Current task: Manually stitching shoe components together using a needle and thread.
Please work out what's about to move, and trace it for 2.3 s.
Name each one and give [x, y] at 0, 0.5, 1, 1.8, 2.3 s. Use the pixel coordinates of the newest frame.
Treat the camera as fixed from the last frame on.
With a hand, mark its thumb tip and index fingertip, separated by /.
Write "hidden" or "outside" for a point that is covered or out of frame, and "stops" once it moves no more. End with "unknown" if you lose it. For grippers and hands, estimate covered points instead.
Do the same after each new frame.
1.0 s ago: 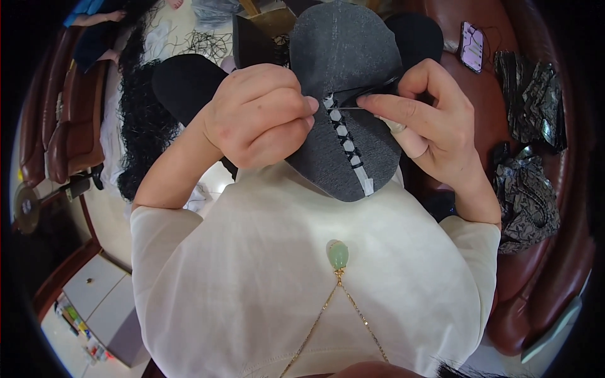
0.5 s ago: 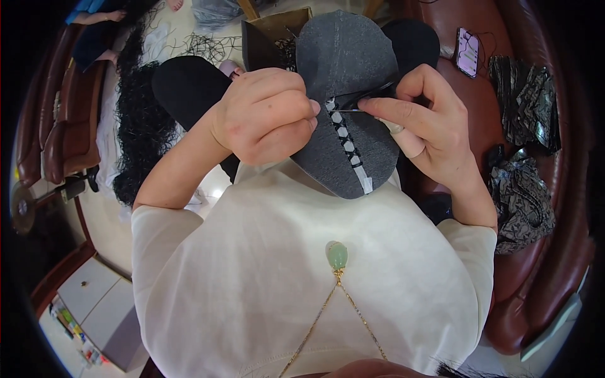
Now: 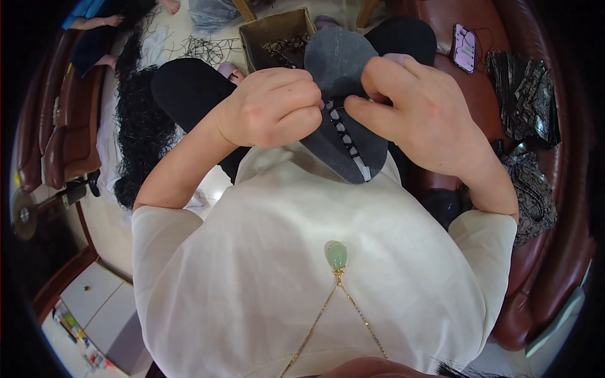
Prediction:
gray fabric shoe upper: [342, 104] [333, 107] [336, 114] [328, 119] [328, 124]
metal sewing needle: [341, 107] [338, 106] [339, 116] [332, 120] [327, 123]
left hand: [318, 111]/[308, 113] [299, 113]/[288, 120] [304, 123]/[291, 123] [302, 119]/[287, 129] [300, 128]/[289, 136]
right hand: [365, 103]/[378, 99] [378, 112]/[360, 104] [377, 119]/[366, 113] [359, 123]/[355, 112] [370, 122]/[352, 110]

